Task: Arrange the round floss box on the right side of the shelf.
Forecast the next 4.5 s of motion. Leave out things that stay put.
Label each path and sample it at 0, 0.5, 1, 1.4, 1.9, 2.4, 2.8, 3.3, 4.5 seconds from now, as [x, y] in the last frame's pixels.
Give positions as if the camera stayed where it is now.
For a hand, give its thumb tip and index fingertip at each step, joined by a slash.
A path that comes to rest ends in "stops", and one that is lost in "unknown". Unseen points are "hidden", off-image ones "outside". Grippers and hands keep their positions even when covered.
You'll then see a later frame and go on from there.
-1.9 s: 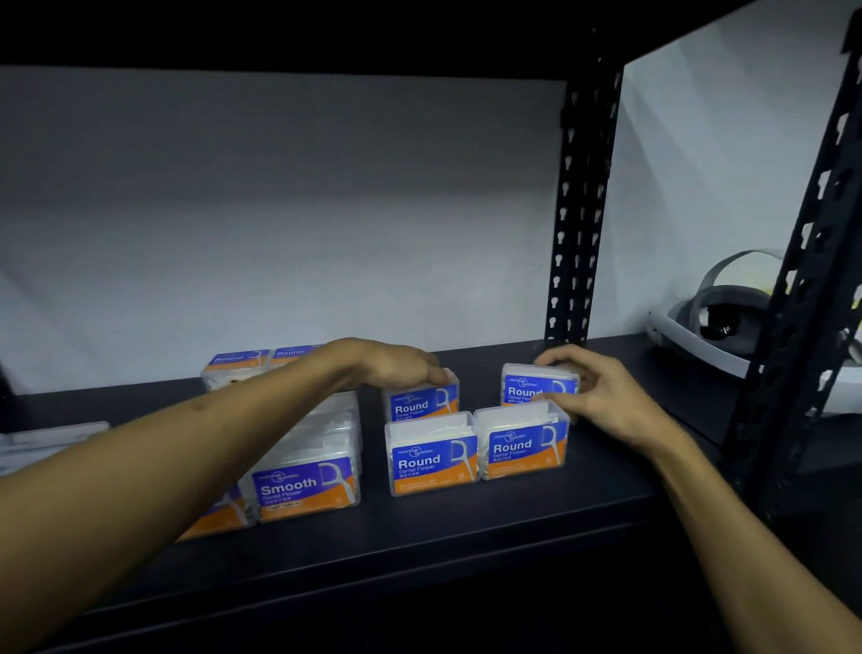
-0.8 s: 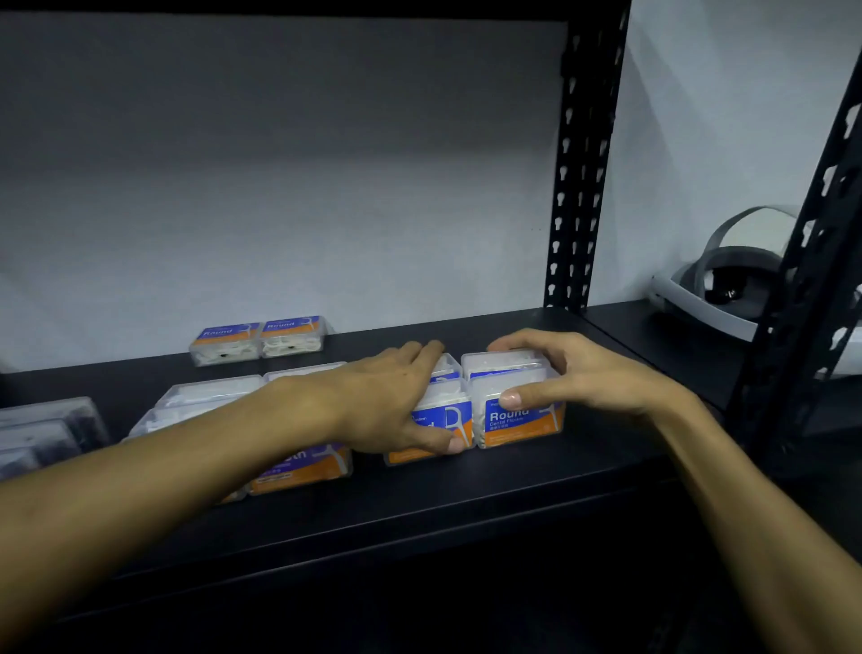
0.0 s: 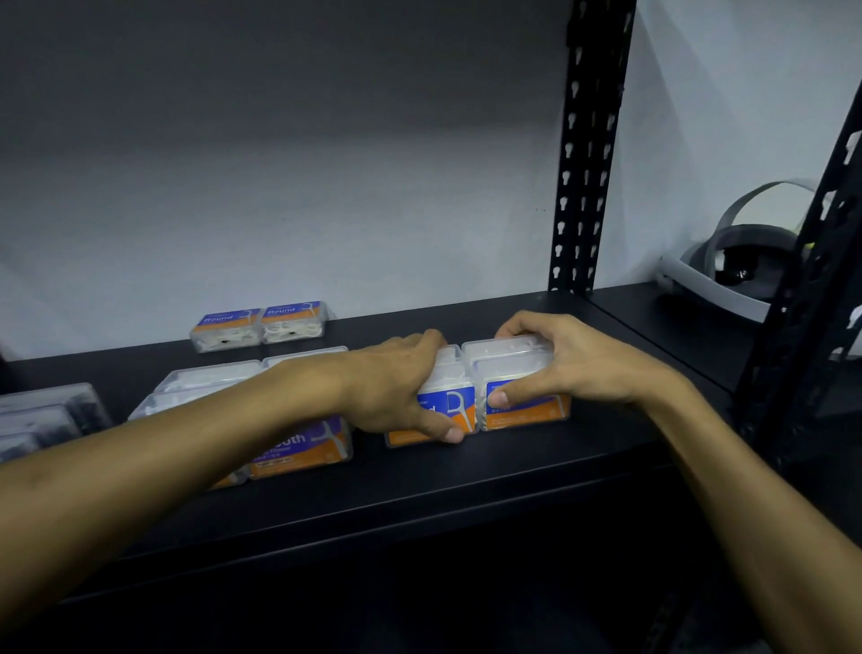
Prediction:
Round floss box, blue and orange label: [438, 361] [442, 363] [432, 373] [424, 381] stops
Round floss box, blue and orange label: [226, 329] [226, 329] [226, 329] [226, 329] [228, 331] [234, 336] [238, 346] [278, 344] [425, 343]
Round floss box, blue and orange label: [294, 321] [294, 321] [294, 321] [294, 321] [284, 320] [291, 324] [292, 328] [372, 325] [517, 331]
left hand: [465, 434]/[451, 356] [466, 437]/[446, 359] [480, 383]/[449, 314] [238, 293]/[241, 291] [229, 320]/[204, 313] [233, 341]/[223, 311] [243, 353]/[235, 332] [297, 312]/[283, 327] [439, 332]/[425, 350]
right hand: [491, 402]/[495, 353] [490, 406]/[502, 352] [479, 365]/[485, 309] [366, 300]/[370, 291] [287, 322]/[303, 306] [301, 346]/[313, 312] [302, 334]/[296, 305] [377, 326]/[363, 296] [527, 307]/[501, 314]

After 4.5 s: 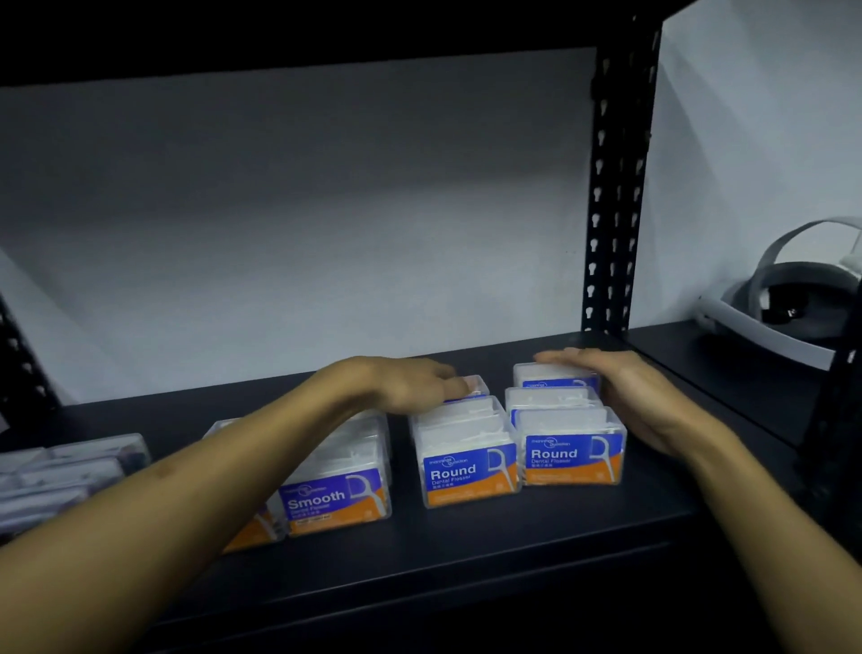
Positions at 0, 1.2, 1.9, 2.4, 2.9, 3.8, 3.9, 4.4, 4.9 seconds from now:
Round floss box, blue and orange label: [459, 418] [479, 416] [480, 419] [482, 419] [484, 422] [462, 421] [460, 421] [467, 419] [518, 430]
Round floss box, blue and orange label: [555, 407] [544, 405] [541, 404] [544, 406] [548, 405] [544, 408] [544, 407] [551, 406] [591, 412]
Round floss box, blue and orange label: [461, 391] [479, 394] [481, 397] [483, 399] [483, 400] [457, 400] [456, 400] [463, 399] [508, 407]
Round floss box, blue and orange label: [556, 380] [534, 384] [533, 385] [534, 387] [538, 386] [536, 386] [536, 386] [542, 386] [580, 388]
Round floss box, blue and orange label: [467, 468] [477, 467] [477, 466] [476, 467] [481, 468] [481, 470] [480, 470] [486, 468] [531, 476]
Round floss box, blue and orange label: [571, 452] [565, 455] [567, 453] [568, 455] [574, 453] [573, 454] [574, 455] [579, 453] [619, 459]
left hand: [476, 381]/[460, 397] [512, 494]/[486, 370] [511, 496]/[487, 371] [513, 499]/[486, 373] [546, 483]/[487, 360] [481, 413]/[438, 396] [478, 411]/[426, 392] [474, 416]/[445, 401] [515, 423]/[489, 410]
right hand: [565, 354]/[537, 361] [560, 456]/[528, 383] [546, 465]/[525, 377] [545, 468]/[526, 366] [557, 467]/[539, 353] [552, 398]/[569, 352] [560, 392]/[569, 351] [562, 395]/[575, 354] [599, 401]/[610, 367]

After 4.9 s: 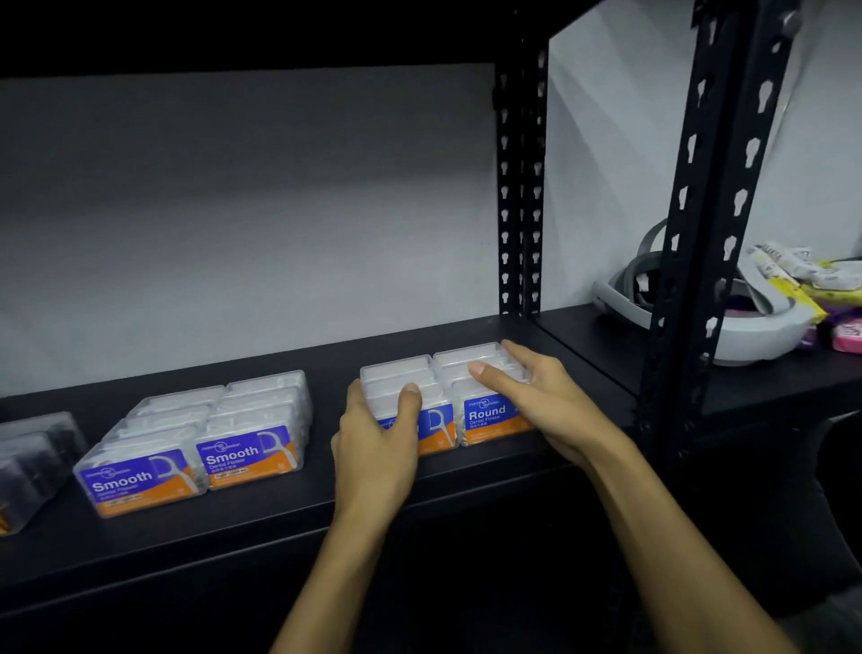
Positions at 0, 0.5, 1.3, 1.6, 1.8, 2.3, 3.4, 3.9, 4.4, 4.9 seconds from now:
Round floss box, blue and orange label: [403, 387] [419, 395] [421, 398] [427, 396] [427, 396] [441, 393] [440, 392] [431, 393] stops
Round floss box, blue and orange label: [475, 375] [493, 378] [498, 379] [497, 378] [497, 378] [489, 379] [490, 380] [499, 377] stops
Round floss box, blue and orange label: [396, 369] [414, 376] [417, 380] [422, 379] [422, 379] [437, 377] [437, 375] [430, 373] stops
Round floss box, blue and orange label: [467, 356] [484, 360] [488, 363] [488, 362] [488, 362] [479, 365] [477, 365] [488, 361] stops
Round floss box, blue and orange label: [418, 426] [434, 433] [437, 438] [438, 439] [438, 439] [444, 431] [444, 431] [429, 446] stops
Round floss box, blue and orange label: [496, 411] [515, 416] [520, 420] stops
left hand: [404, 384]/[389, 376] [424, 387]/[406, 379] [432, 389]/[401, 378] [454, 384]/[386, 331] [482, 437]/[432, 333] [482, 455]/[454, 363] [486, 461]/[449, 369] [405, 346]/[388, 300] [108, 396]/[107, 369] [122, 409]/[139, 399]
right hand: [471, 362]/[496, 339] [491, 368]/[516, 341] [500, 372]/[518, 344] [510, 429]/[508, 316] [502, 444]/[479, 325] [496, 455]/[465, 352] [496, 458]/[466, 348] [460, 399]/[460, 321] [255, 396]/[290, 340] [264, 381]/[286, 393]

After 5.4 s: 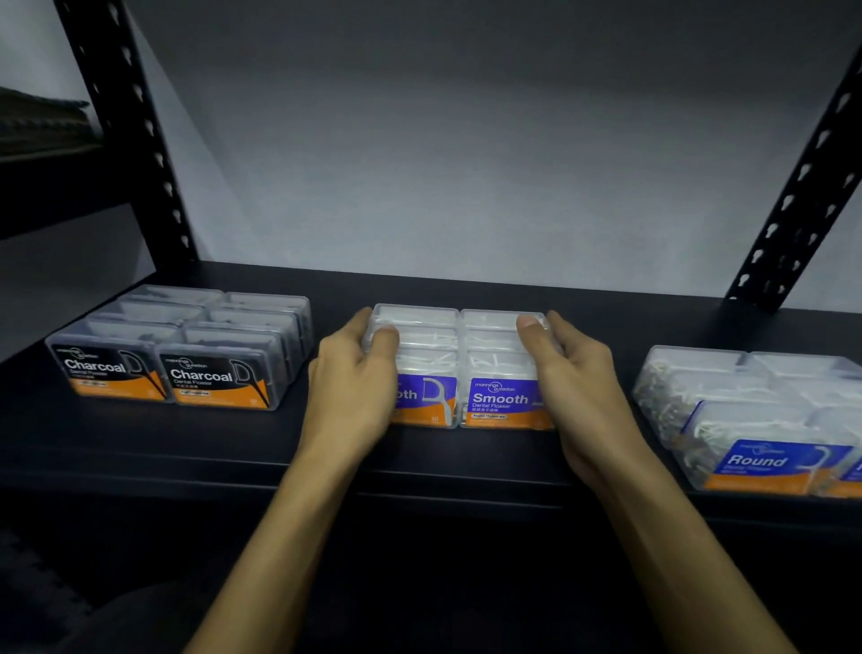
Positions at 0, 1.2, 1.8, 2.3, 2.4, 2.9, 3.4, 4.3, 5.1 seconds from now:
block of Smooth floss boxes, purple and orange labels: [459, 369] [460, 370] [464, 371] [464, 388] [463, 392] [464, 405] [466, 405] [477, 402] [477, 402]
block of Charcoal floss boxes, black and orange labels: [179, 349] [179, 349] [179, 349] [179, 349] [179, 349] [179, 349] [179, 349] [179, 349] [238, 343]
left hand: [383, 325]/[405, 322] [395, 287]/[352, 260] [469, 419]/[451, 326] [471, 442]/[454, 328] [472, 446]/[455, 329] [475, 464]/[455, 333] [472, 469]/[456, 333] [126, 205]/[170, 207] [133, 303]/[149, 292]
right hand: [528, 317]/[536, 312] [511, 323]/[560, 259] [491, 421]/[475, 313] [487, 438]/[478, 330] [488, 443]/[478, 336] [490, 460]/[479, 344] [490, 462]/[477, 346] [221, 271]/[326, 195] [210, 284]/[290, 297]

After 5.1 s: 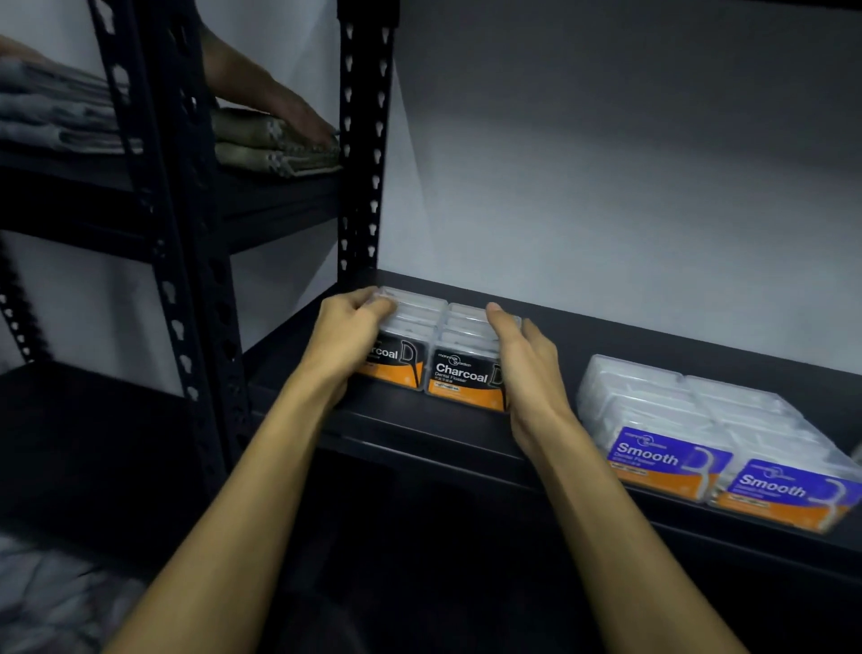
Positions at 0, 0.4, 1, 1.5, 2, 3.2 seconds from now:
block of Charcoal floss boxes, black and orange labels: [431, 348] [431, 357] [426, 372] [424, 373] [425, 375] [432, 376]
left hand: [395, 302]/[395, 294] [390, 309]/[399, 314] [383, 318]/[389, 315] [383, 320]/[390, 316] [391, 286]/[360, 258] [423, 402]/[431, 309]
right hand: [485, 298]/[500, 316] [484, 306]/[497, 322] [493, 325]/[503, 334] [502, 314]/[502, 332] [453, 315]/[519, 268] [455, 426]/[460, 310]

